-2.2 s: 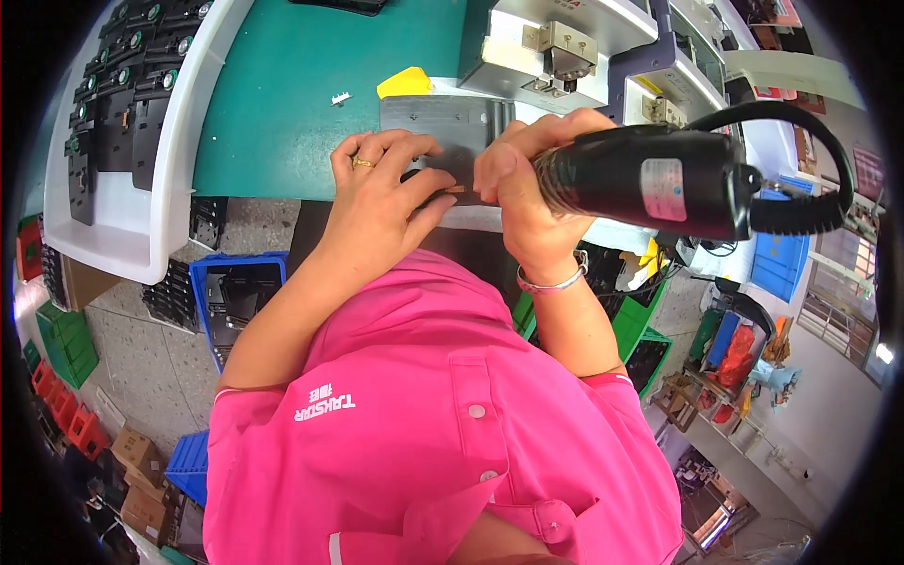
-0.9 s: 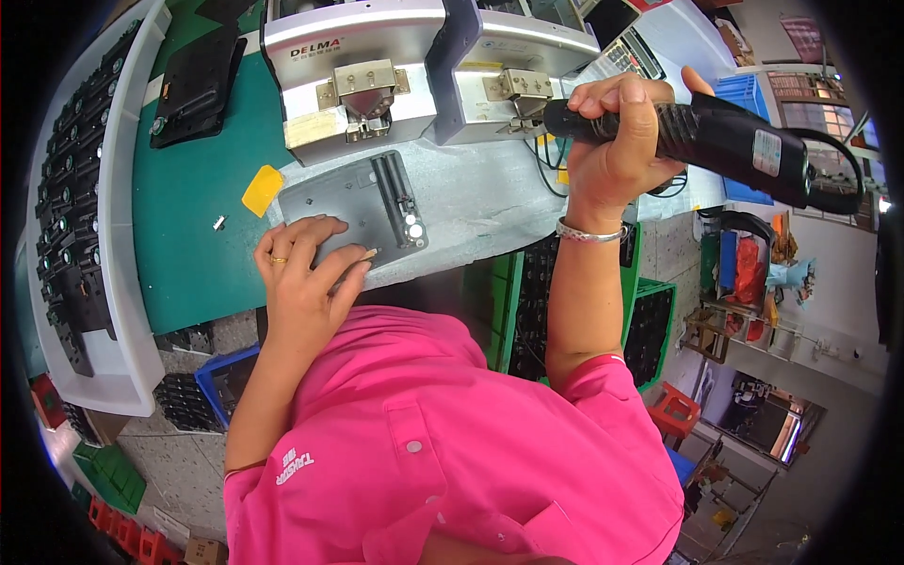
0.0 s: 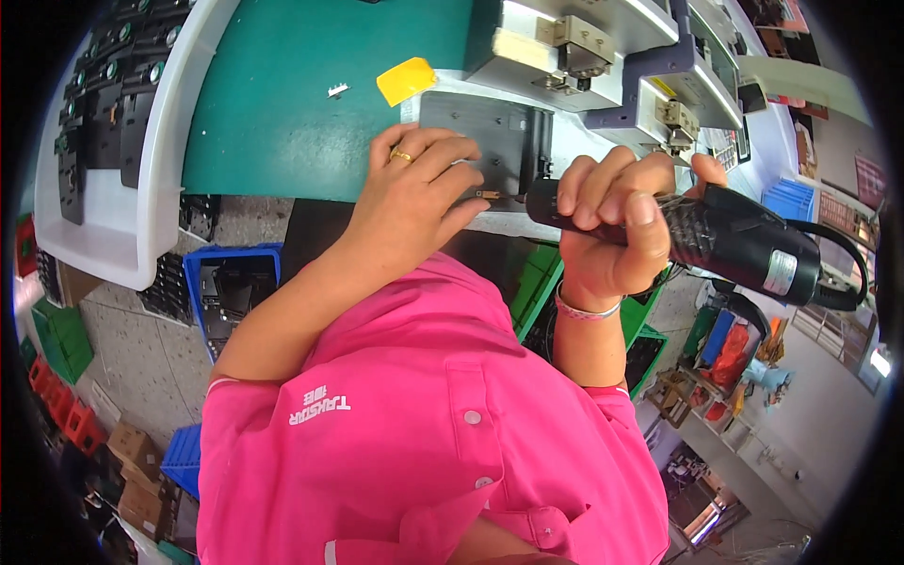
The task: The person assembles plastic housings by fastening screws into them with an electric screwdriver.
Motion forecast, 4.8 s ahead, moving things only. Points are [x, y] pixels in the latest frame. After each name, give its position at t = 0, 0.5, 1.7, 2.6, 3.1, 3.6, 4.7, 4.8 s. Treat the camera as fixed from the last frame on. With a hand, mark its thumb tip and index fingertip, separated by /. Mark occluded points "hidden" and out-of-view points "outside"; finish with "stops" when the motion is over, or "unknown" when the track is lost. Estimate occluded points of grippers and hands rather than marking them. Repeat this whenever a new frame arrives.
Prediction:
black electric screwdriver: [685, 233] [638, 227] [708, 258] [697, 250] [693, 246] [691, 219] [760, 163] [760, 159]
black plastic housing: [480, 148] [479, 149] [461, 192] outside stops
left hand: [473, 209]/[469, 188] [471, 210]/[465, 189] [432, 252]/[447, 192] outside outside [91, 157]/[49, 166] [84, 155]/[61, 147] [87, 154]/[63, 138]
right hand: [656, 202]/[711, 143] [558, 186]/[644, 129] [703, 234]/[739, 203] [684, 221]/[716, 191] [677, 217]/[708, 197] [676, 189]/[708, 164] [736, 95]/[779, 100] [732, 89]/[779, 92]

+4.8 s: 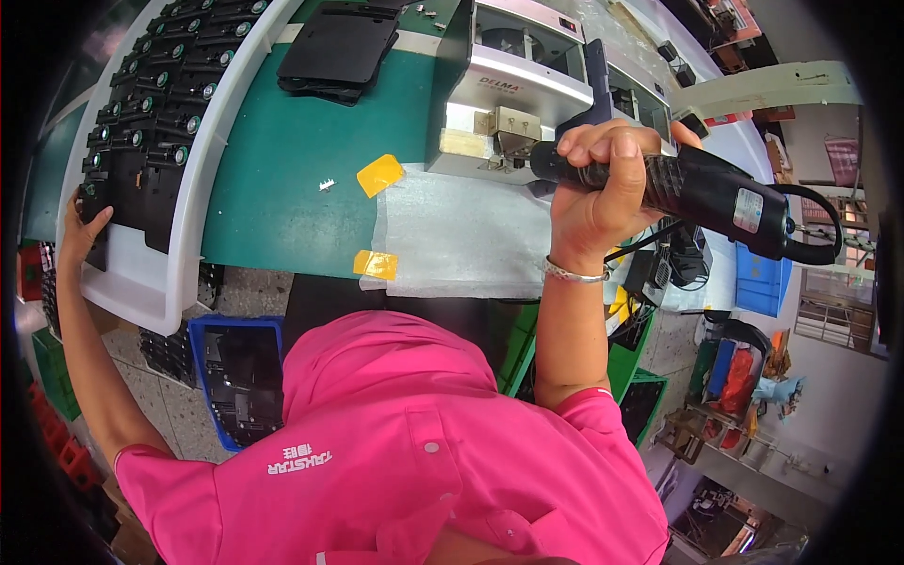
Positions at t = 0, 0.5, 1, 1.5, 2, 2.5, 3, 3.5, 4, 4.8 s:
black electric screwdriver: [667, 186] [650, 118] [670, 234] [662, 282] [653, 281] [649, 279] [645, 276] [612, 266] [595, 250] [662, 192]
black plastic housing: [95, 219] [88, 215] [200, 183] [430, 238] [422, 235] [424, 236] [421, 234] [418, 234] [417, 232] [426, 225]
left hand: [104, 208]/[81, 186] [96, 201]/[67, 174] [226, 249]/[179, 101] [424, 287]/[471, 206] [441, 293]/[458, 272] [463, 283]/[465, 265] [450, 288]/[466, 273] [449, 285]/[462, 274] [444, 285]/[462, 274] [450, 277]/[477, 261]
right hand: [626, 134]/[680, 117] [549, 95]/[609, 50] [658, 209]/[698, 167] [658, 262]/[696, 227] [643, 260]/[682, 224] unknown

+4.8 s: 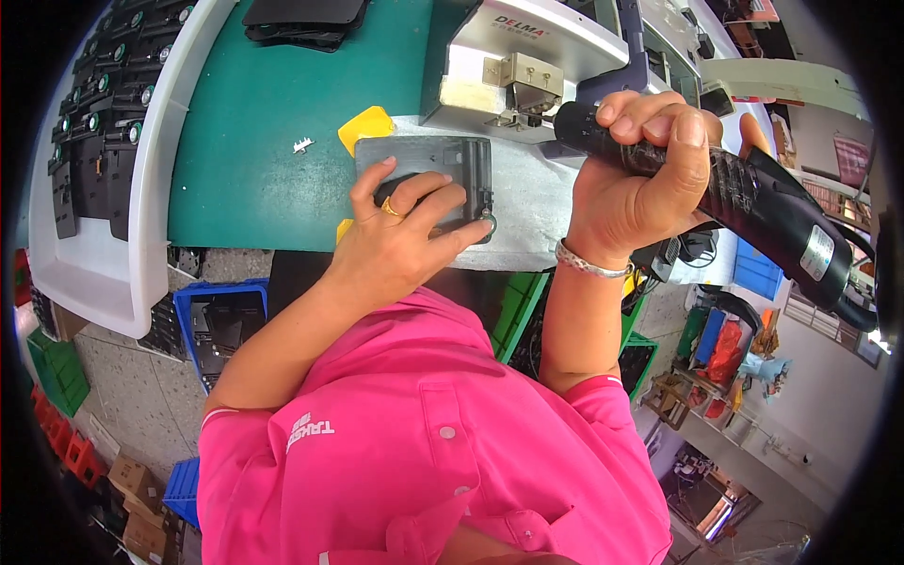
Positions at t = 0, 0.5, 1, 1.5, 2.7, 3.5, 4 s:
black electric screwdriver: [713, 184] [708, 131] [696, 235] [654, 260] [631, 282] [738, 284] [747, 239]
right hand: [690, 116]/[739, 112] [651, 62]/[707, 45] [659, 202]/[713, 141] [580, 227]/[646, 180] [558, 246]/[646, 197] [741, 248]/[774, 246] [740, 189]/[773, 197]

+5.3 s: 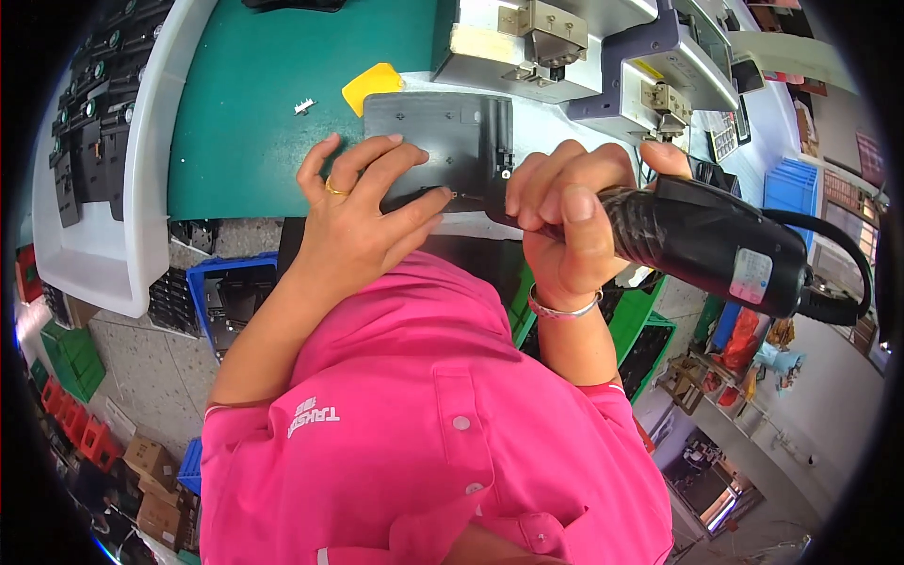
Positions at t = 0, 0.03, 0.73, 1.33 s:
black electric screwdriver: [657, 232] [653, 229] [612, 175] [777, 261]
black plastic housing: [438, 151] [437, 151] [435, 142] [461, 153]
left hand: [427, 221]/[439, 200] [427, 220]/[438, 201] [436, 212]/[436, 197] [454, 212]/[452, 203]
right hand: [581, 196]/[664, 133] [577, 196]/[660, 130] [476, 158]/[535, 111] [787, 220]/[816, 227]

